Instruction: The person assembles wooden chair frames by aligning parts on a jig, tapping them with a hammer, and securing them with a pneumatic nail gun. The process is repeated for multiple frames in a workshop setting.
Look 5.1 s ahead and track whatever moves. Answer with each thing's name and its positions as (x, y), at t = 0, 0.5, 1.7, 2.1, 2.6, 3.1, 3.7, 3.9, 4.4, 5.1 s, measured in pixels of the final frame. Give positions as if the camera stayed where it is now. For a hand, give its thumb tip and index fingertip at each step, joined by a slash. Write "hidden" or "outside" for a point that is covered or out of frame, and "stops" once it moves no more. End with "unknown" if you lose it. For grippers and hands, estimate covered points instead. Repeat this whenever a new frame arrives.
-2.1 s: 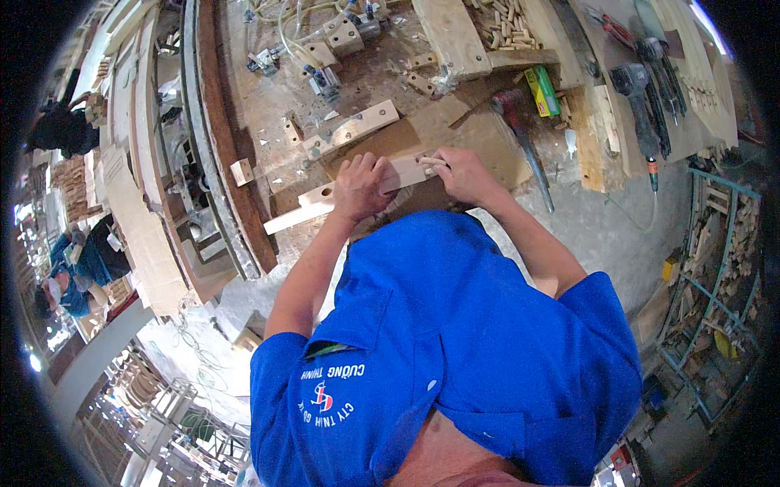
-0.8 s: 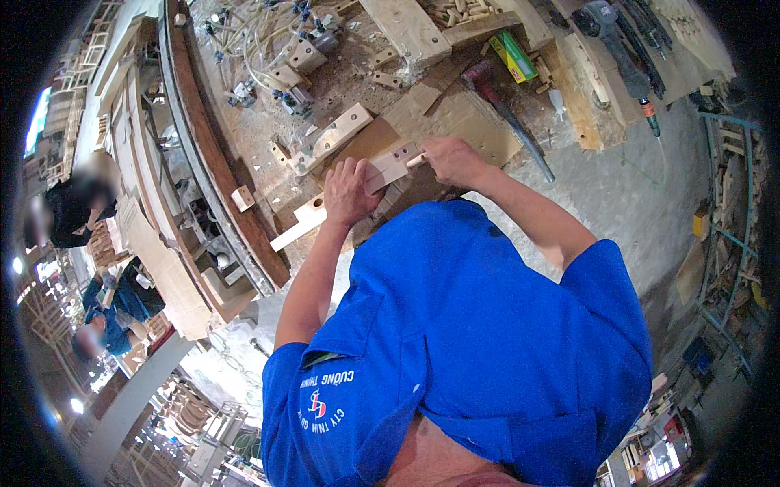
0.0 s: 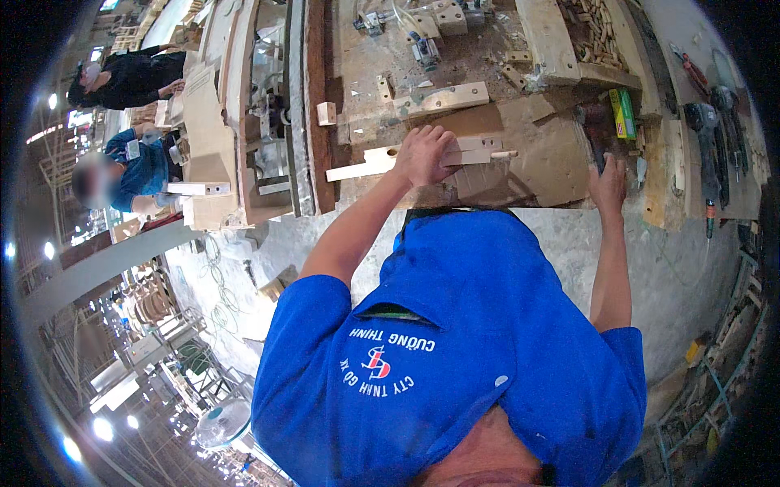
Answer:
red-headed mallet: (595, 140) (571, 174) (543, 203) (595, 212) (600, 206) (601, 216) (518, 198) (544, 201) (582, 157) (582, 157)
long mitered wooden rail: (408, 164) (408, 164) (416, 157) (415, 158) (414, 158) (413, 158) (414, 160) (411, 159) (424, 144) outside
short mitered wooden piece with holes: (433, 149) (431, 147) (438, 146) (436, 145) (436, 146) (435, 144) (437, 144) (435, 144) (445, 122) (307, 8)
wooden dowel: (501, 155) (501, 155) (501, 155) (501, 155) (501, 155) (501, 155) (501, 155) (501, 155) (509, 119) hidden
left hand: (451, 169)/(449, 138) (454, 166)/(449, 138) (457, 164)/(453, 137) (455, 164)/(451, 136) (456, 162)/(453, 134) (457, 162)/(455, 135) (461, 166)/(456, 137) (455, 163)/(453, 135) (445, 148)/(436, 120) (322, 30)/outside
right hand: (595, 163)/(607, 154) (572, 175)/(565, 179) (557, 195)/(555, 194) (589, 198)/(589, 187) (597, 194)/(582, 193) (586, 200)/(580, 196) (537, 187)/(537, 187) (544, 187)/(541, 188) (537, 151)/(557, 131) outside

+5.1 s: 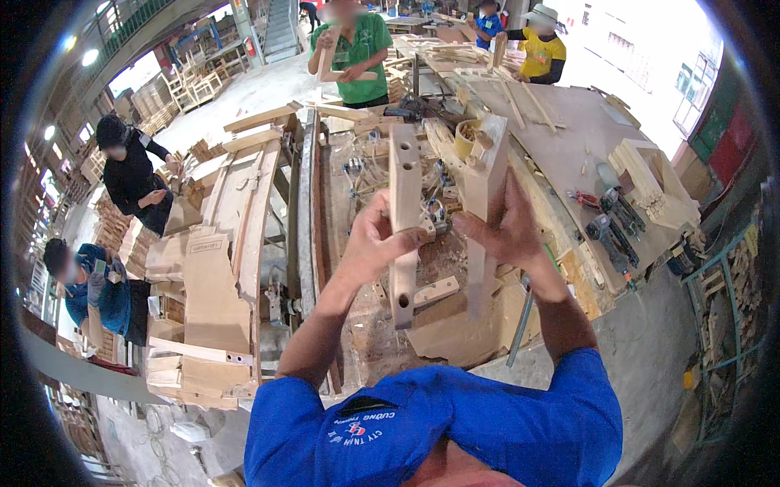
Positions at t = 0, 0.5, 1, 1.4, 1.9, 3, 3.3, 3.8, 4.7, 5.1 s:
long mitered wooden rail: (483, 201) (481, 183) (486, 195) (488, 201) (510, 219) (437, 305) (425, 292) (418, 282) (412, 285) (409, 291)
short mitered wooden piece with holes: (403, 222) (360, 199) (375, 203) (381, 203) (403, 221) (471, 230) (462, 224) stops
wooden dowel: (483, 140) (420, 137) (431, 148) (435, 157) hidden hidden hidden hidden hidden hidden
wooden dowel: (474, 163) (421, 170) (432, 179) (435, 188) hidden hidden hidden hidden hidden hidden
left hand: (419, 238)/(410, 196) (386, 226)/(369, 158) (384, 228)/(370, 152) (386, 235)/(370, 157) (401, 251)/(392, 185) (414, 327)/(410, 296) (396, 311)/(393, 289) (395, 300)/(392, 278) (364, 308)/(366, 292) (365, 311)/(367, 294)
right hand: (458, 217)/(482, 165) (460, 199)/(475, 153) (482, 208)/(495, 160) (490, 220)/(499, 169) (490, 233)/(500, 188) (473, 253)/(495, 259) (461, 269)/(465, 271) (447, 295)/(453, 291) (444, 290)/(443, 267) (447, 295)/(438, 267)

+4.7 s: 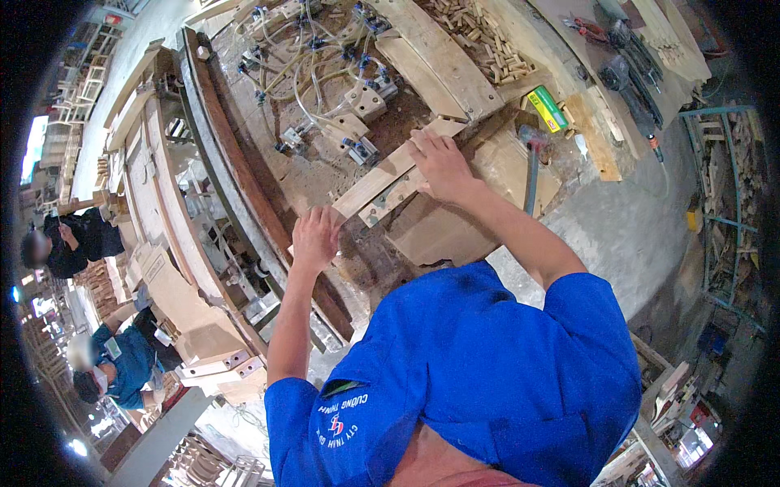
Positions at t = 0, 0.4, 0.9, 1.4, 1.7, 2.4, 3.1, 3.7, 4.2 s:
left hand: (335, 231)/(329, 211) (338, 233)/(330, 212) (340, 233)/(334, 213) (341, 218)/(330, 208) (295, 150)/(285, 149) (300, 144)/(297, 142) (340, 180)/(335, 175) (413, 236)/(401, 228) (443, 242)/(430, 236)
right hand: (423, 173)/(413, 145) (428, 174)/(407, 143) (424, 95)/(448, 53) (432, 98)/(453, 60) (428, 187)/(419, 146) (430, 183)/(413, 142) (428, 182)/(413, 139) (416, 176)/(402, 139) (422, 178)/(403, 138)

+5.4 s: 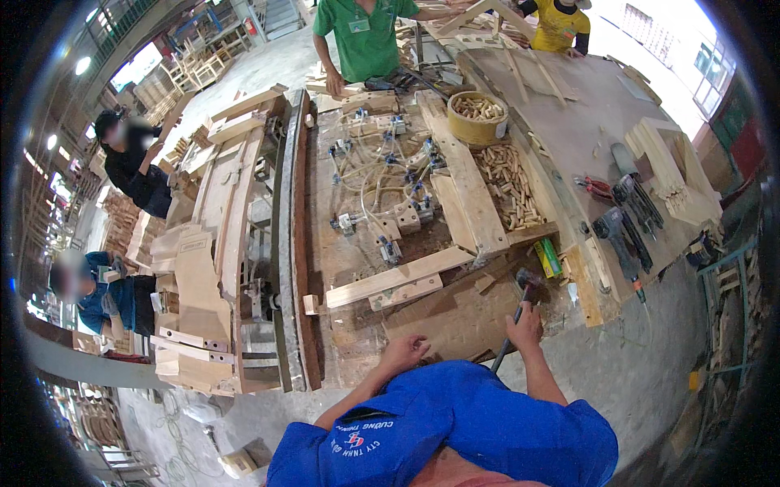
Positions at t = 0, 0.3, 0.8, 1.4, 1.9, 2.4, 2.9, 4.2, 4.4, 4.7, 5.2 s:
red-headed mallet: (520, 307) (521, 301) (527, 302) stops
left hand: (429, 346)/(425, 337) (435, 341)/(430, 331) (433, 345)/(428, 337) (442, 345)/(437, 338) (447, 348)/(444, 339) (449, 349)/(448, 341) (452, 344)/(449, 338) (449, 347)/(446, 338) (449, 347)/(448, 338) (448, 346)/(446, 339) (444, 349)/(440, 342)
right hand: (507, 317)/(522, 301) (512, 317)/(526, 306) (525, 311)/(533, 302) (525, 305)/(534, 298) stops

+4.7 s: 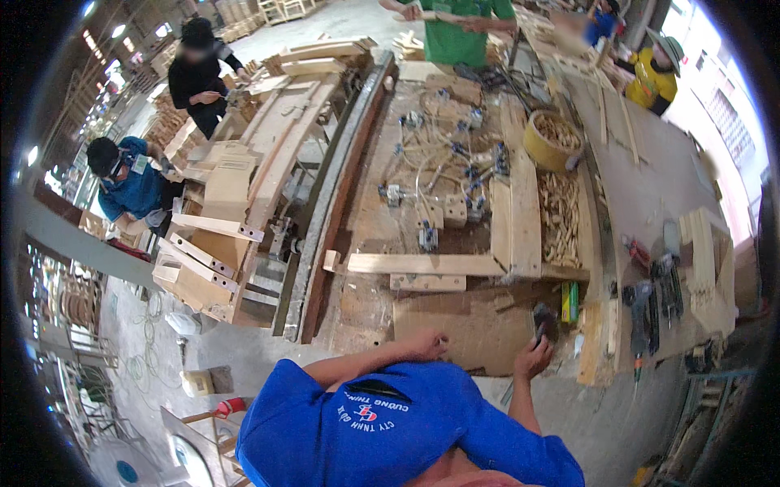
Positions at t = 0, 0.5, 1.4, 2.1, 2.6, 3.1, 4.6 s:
left hand: (447, 349)/(447, 340) (442, 350)/(441, 342) (442, 348)/(442, 340) (444, 349)/(443, 341) (445, 348)/(443, 342) (443, 348)/(442, 342) (443, 191)/(444, 170)
right hand: (536, 338)/(547, 334) (534, 337)/(544, 334) (535, 338)/(544, 334) (535, 337)/(546, 333) (535, 337)/(546, 334) (534, 338)/(545, 335) (533, 322)/(545, 318)

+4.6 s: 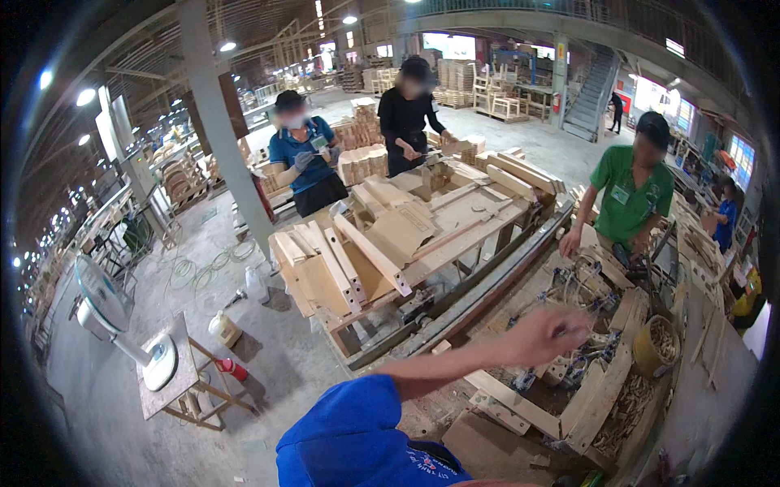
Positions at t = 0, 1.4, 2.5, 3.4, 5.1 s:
long mitered wooden rail: (494, 387) (496, 398) (499, 401) (494, 397) (503, 399)
left hand: (577, 347)/(584, 332) (485, 371)/(485, 366) (496, 366)/(496, 362) (512, 322)/(507, 321) (477, 405)/(475, 400)
right hand: (548, 485)/(559, 486) (511, 434)/(541, 407) (522, 423)/(540, 405) (517, 432)/(531, 409) (548, 449)/(563, 440)

